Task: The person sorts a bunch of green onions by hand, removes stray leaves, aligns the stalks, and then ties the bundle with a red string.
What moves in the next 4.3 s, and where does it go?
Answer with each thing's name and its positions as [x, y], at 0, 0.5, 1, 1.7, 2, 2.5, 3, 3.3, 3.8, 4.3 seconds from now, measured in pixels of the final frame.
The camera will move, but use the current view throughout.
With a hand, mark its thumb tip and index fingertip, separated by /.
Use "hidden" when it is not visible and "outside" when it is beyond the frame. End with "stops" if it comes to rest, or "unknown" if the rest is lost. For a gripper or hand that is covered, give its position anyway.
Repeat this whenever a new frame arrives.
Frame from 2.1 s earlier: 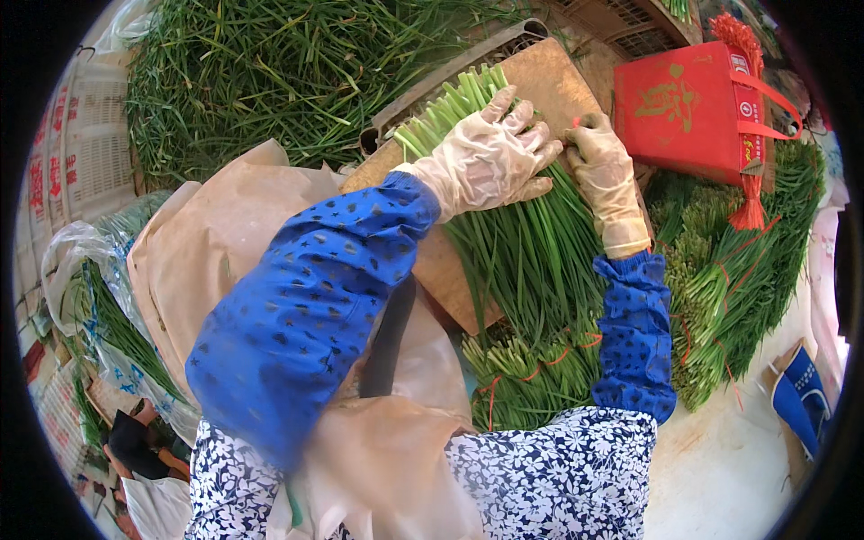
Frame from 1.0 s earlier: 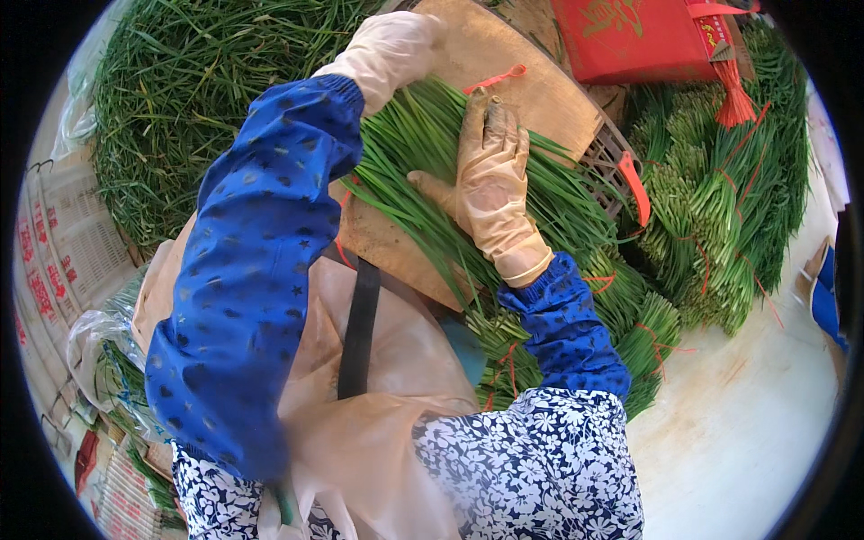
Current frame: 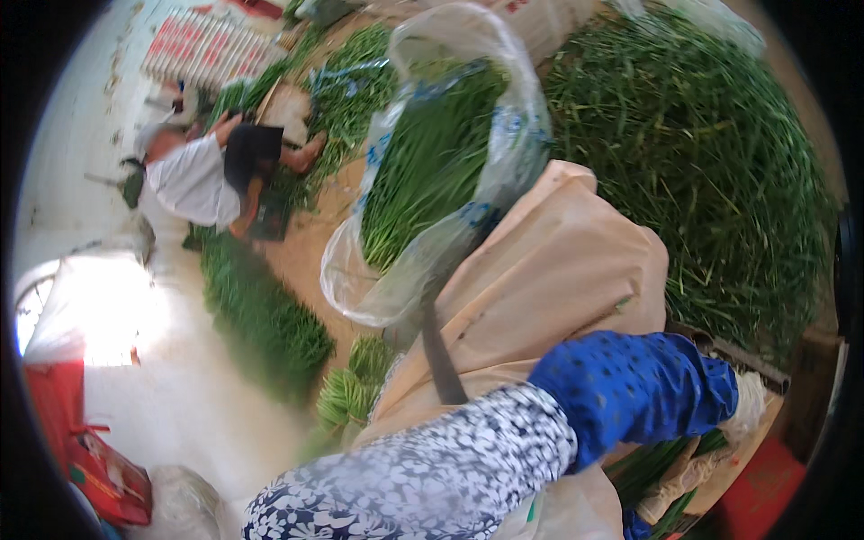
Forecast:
bunch of green onions: hidden hidden [474, 229] [468, 226] [464, 224] [457, 234] [444, 208] [479, 150] [475, 149] outside
left hand: [731, 438]/[741, 424] [425, 264]/[424, 260] [471, 323]/[470, 313] [473, 323]/[475, 307] [419, 311]/[423, 290] [411, 278]/[408, 247] [409, 254]/[410, 218] [411, 269]/[416, 233] [435, 209]/[447, 181] [469, 246]/[462, 207]
right hand: [694, 434]/[732, 444] [609, 265]/[612, 211] [436, 276]/[416, 260] [443, 269]/[406, 249] [445, 247]/[394, 223] [428, 274]/[374, 230] [401, 225]/[374, 208] [410, 120]/[407, 79] [409, 171]/[387, 138] unknown

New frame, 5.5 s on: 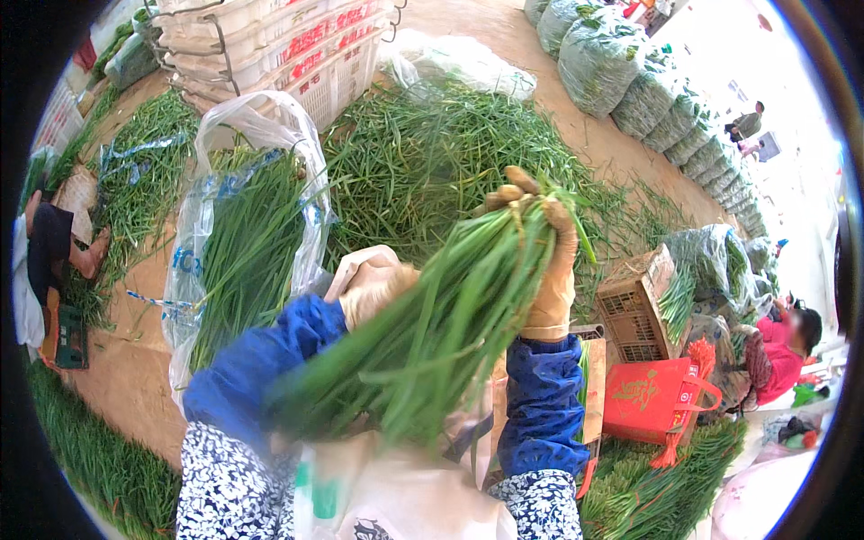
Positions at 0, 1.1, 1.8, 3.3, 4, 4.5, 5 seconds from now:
bunch of green onions: [439, 317] [441, 240] [438, 280] [482, 216] [388, 312] [368, 328] [366, 310]
left hand: [422, 278]/[454, 265] [430, 213]/[460, 214] [461, 278]/[481, 295] [483, 232]/[491, 242] [293, 395]/[293, 397] [291, 380]/[320, 351] [317, 384]/[328, 348]
right hand: [560, 207]/[524, 178] [500, 326]/[475, 286] [464, 319]/[468, 305] [476, 301]/[481, 270] [483, 252]/[461, 244] [452, 262]/[460, 219] [456, 215]/[445, 201]

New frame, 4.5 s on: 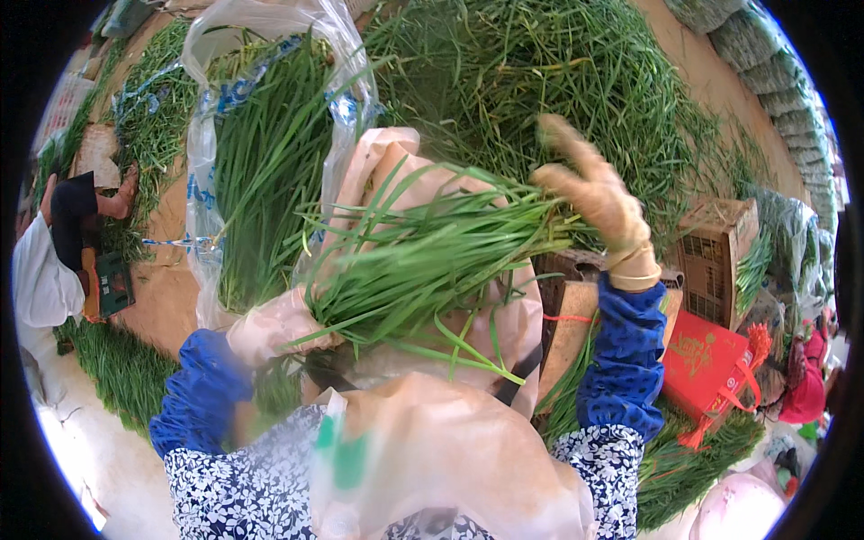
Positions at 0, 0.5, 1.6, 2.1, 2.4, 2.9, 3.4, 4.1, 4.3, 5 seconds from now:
bunch of green onions: [419, 263] [417, 242] [416, 269] [423, 292] [422, 295] [426, 284] [414, 264] [393, 276] [414, 270] [410, 257]
left hand: [317, 342]/[358, 288] [348, 346]/[366, 291] [328, 336]/[344, 285] [309, 318]/[354, 277] [311, 314]/[363, 278] [320, 314]/[350, 269] [329, 351]/[339, 288] [352, 385]/[388, 349] [353, 388]/[389, 352] [338, 359]/[371, 333]
right hand: [537, 179]/[550, 120] [546, 115]/[533, 94] [531, 183]/[513, 169] [496, 203]/[479, 186] [532, 165]/[545, 111] [597, 126]/[567, 122] [539, 183]/[524, 181] [454, 242]/[481, 147] [517, 153]/[537, 109] [511, 78]/[482, 85]

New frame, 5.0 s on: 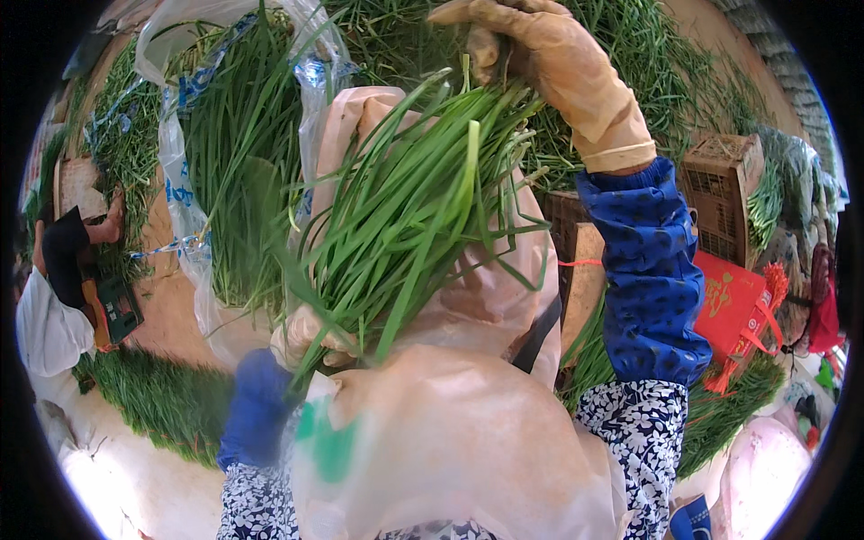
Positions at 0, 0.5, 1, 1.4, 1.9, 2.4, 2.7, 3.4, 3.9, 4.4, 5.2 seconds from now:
bunch of green onions: [405, 216] [402, 212] [391, 205] [385, 216] [369, 212] [384, 206] [380, 208] [403, 232] [388, 213] [375, 217] [385, 226]
left hand: [343, 338]/[375, 305] [339, 341]/[367, 312] [336, 340]/[363, 315] [342, 343]/[375, 311] [334, 350]/[373, 313] [326, 356]/[367, 316] [333, 357]/[365, 309] [347, 362]/[380, 313] [334, 363]/[369, 315] [323, 360]/[360, 315] [344, 358]/[372, 318]
right hand: [487, 7]/[456, 18] [493, 202]/[514, 165] [601, 98]/[603, 94] [474, 192]/[464, 162] [441, 213]/[423, 190] [552, 56]/[590, 45] [457, 108]/[446, 98] [441, 96]/[433, 96] [524, 160]/[513, 113] [502, 164]/[500, 129] [473, 197]/[508, 191]

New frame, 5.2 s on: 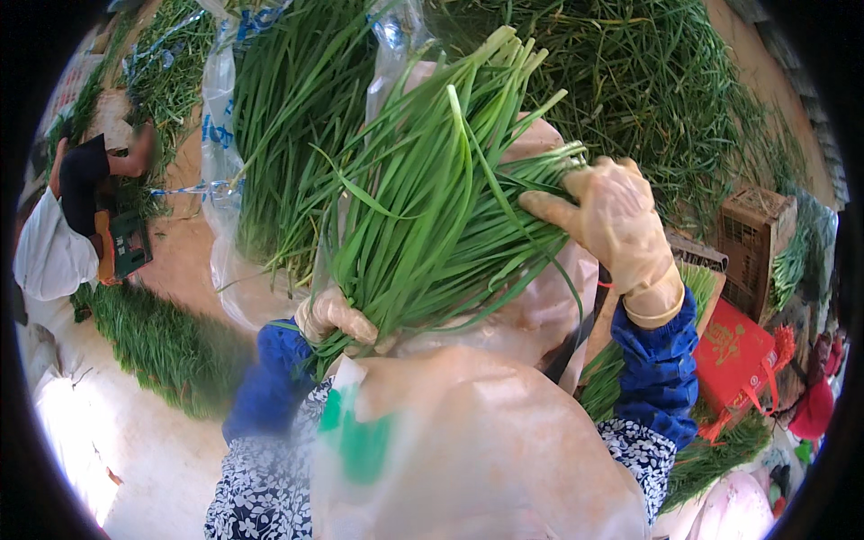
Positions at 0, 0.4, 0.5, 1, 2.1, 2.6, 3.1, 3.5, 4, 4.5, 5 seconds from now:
bunch of green onions: [439, 209] [431, 210] [433, 206] [454, 213] [458, 216] [454, 218] [474, 228] [460, 231] [453, 227] [466, 230] [492, 231]
left hand: [367, 339]/[402, 302] [368, 336]/[403, 302] [369, 335]/[404, 301] [369, 345]/[399, 313] [380, 356]/[396, 343] [384, 345]/[404, 342] [402, 346]/[428, 318] [385, 372]/[405, 328] [388, 378]/[396, 317] [388, 383]/[408, 315] [406, 370]/[442, 289]
right hand: [537, 200]/[570, 200] [528, 178]/[518, 165] [537, 173]/[526, 163] [643, 103]/[673, 75] [527, 110]/[541, 58] [509, 132]/[502, 102] [542, 149]/[532, 111] [572, 132]/[570, 114] [615, 179]/[604, 188] [597, 164]/[611, 153] [640, 250]/[626, 230]

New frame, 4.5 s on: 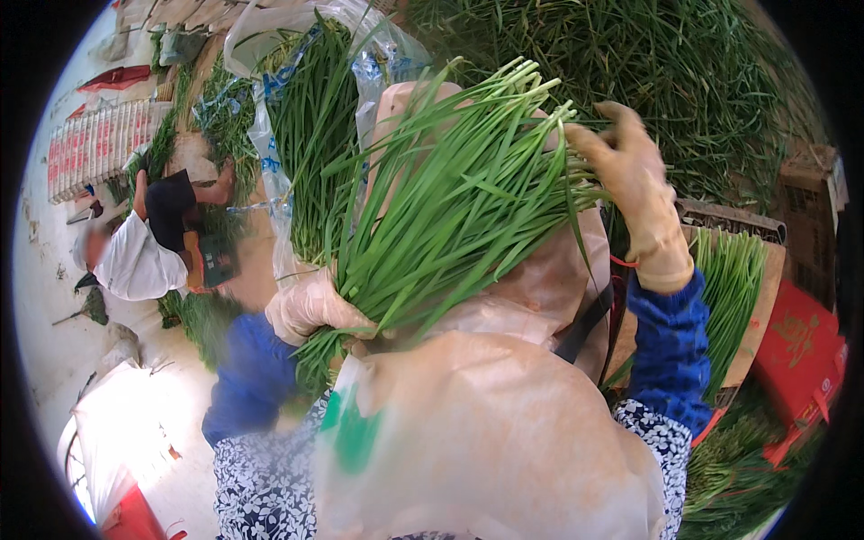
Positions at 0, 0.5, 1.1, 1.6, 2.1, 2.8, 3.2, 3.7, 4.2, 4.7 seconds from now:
bunch of green onions: [445, 209] [448, 202] [459, 192] [584, 112] [677, 155] [657, 272] [649, 298] [705, 258] [688, 272] [672, 276]
left hand: [373, 339]/[403, 286] [375, 320]/[415, 257] [404, 314]/[452, 238] [505, 176]/[523, 124] [499, 108]/[483, 17] [539, 13]/outside outside/[581, 1] [568, 171]/[571, 150] [555, 110]/[568, 70] outside
right hand: [580, 130]/[603, 118] [641, 209]/[638, 197] [552, 240]/[520, 249] [616, 140]/[551, 108] [672, 218]/[644, 201] [607, 379]/[614, 336] [620, 393]/[639, 354] [655, 369]/[657, 331] [636, 366]/[645, 333] [635, 375]/[638, 339]

